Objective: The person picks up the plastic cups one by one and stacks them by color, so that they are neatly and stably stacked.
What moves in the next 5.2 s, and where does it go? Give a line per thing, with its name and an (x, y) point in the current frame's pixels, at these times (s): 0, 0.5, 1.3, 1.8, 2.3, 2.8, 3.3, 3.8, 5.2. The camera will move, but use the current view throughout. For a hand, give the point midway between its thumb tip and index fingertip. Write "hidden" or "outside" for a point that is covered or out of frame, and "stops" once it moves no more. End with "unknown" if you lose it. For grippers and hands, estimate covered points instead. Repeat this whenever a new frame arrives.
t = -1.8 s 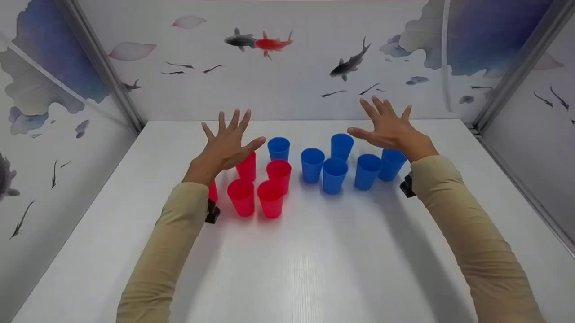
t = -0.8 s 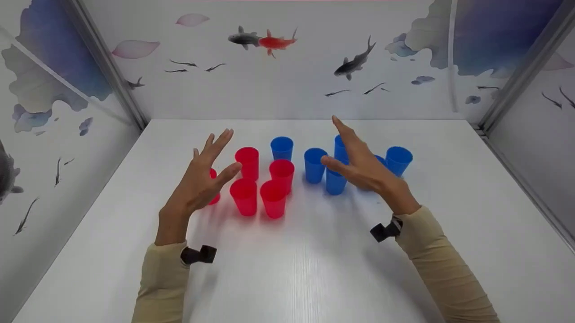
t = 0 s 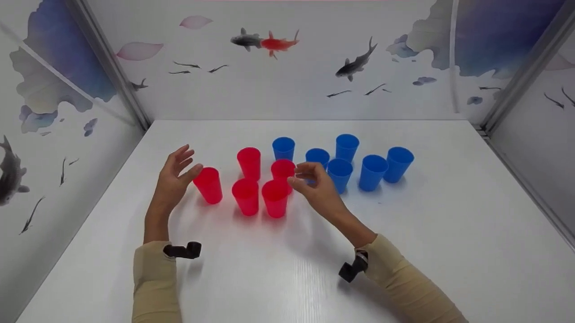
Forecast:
red plastic cup: (275, 198) (275, 198) (275, 197) (275, 178) (254, 158) (225, 152) (215, 157) (211, 163) (210, 174)
left hand: (203, 157) (209, 171) (218, 174) stops
right hand: (297, 175) (284, 192) (280, 195) (279, 173) (258, 153) (228, 147) (220, 152) (216, 158) (268, 152)

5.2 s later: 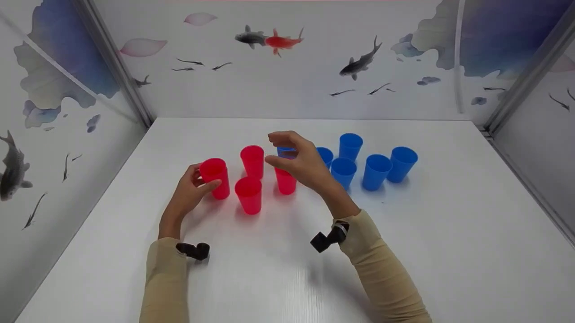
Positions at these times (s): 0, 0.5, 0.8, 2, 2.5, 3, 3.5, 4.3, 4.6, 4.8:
red plastic cup: (286, 179) (286, 179) (286, 179) (284, 174) (274, 151) (241, 132) (215, 145) (211, 169) stops
right hand: (273, 151) (290, 154) (290, 159) (288, 166) (278, 146) (246, 129) (221, 142) (218, 149) (228, 147) (235, 149)

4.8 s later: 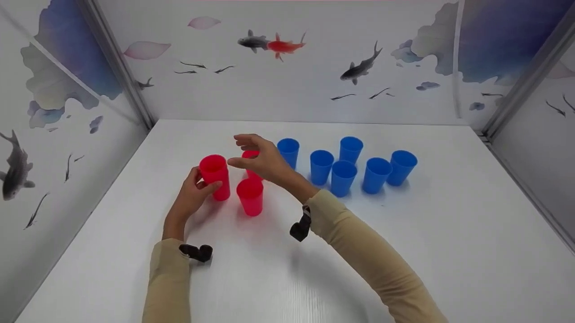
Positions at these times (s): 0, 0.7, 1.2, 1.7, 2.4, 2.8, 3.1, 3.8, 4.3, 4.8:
red plastic cup: (251, 196) (251, 196) (251, 197) (251, 196) (245, 170) (227, 159) (215, 152) (212, 154) (212, 166) (212, 166)
right hand: (237, 151) (252, 177) (253, 189) (251, 189) (245, 165) (230, 153) (219, 145) (215, 145) (236, 139) (255, 144)

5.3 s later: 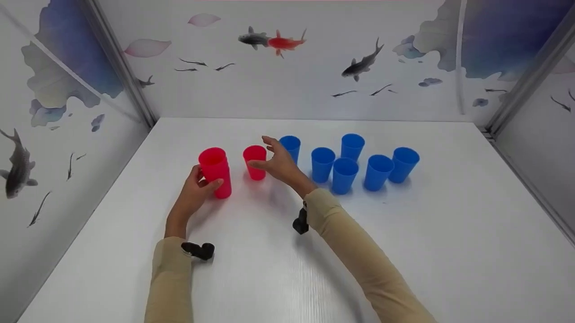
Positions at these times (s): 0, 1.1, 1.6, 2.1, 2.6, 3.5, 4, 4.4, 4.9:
red plastic cup: (255, 162) (256, 162) (258, 159) (256, 146) (242, 132) (208, 137) (211, 158) stops
right hand: (260, 151) (260, 155) (262, 153) (260, 139) (247, 125) (214, 131) (220, 133) (235, 127) (278, 124)

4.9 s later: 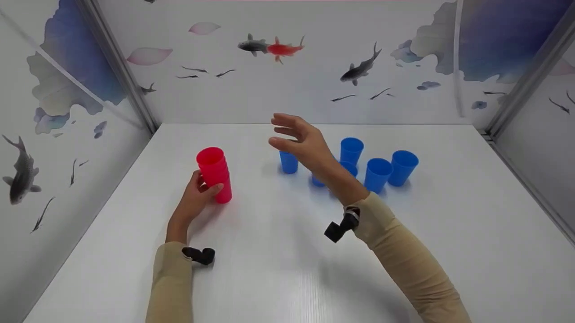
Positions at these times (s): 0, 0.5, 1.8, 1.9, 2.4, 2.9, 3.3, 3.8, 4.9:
right hand: (277, 129) (320, 143) (421, 137) (421, 140) (412, 153) (408, 159) stops

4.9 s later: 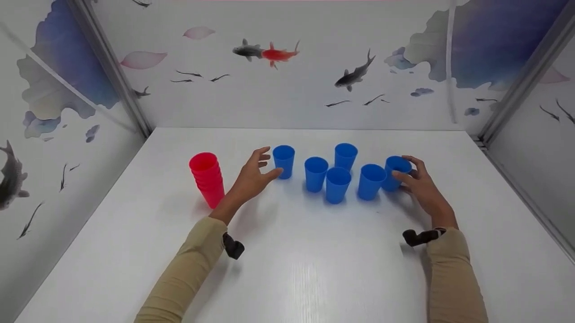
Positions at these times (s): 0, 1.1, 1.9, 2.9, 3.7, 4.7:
blue plastic cup: (284, 161) (285, 161) (283, 160) (328, 132) (389, 142) (400, 164)
left hand: (280, 159) (288, 151) (287, 151) (334, 123) (394, 132) (404, 146)

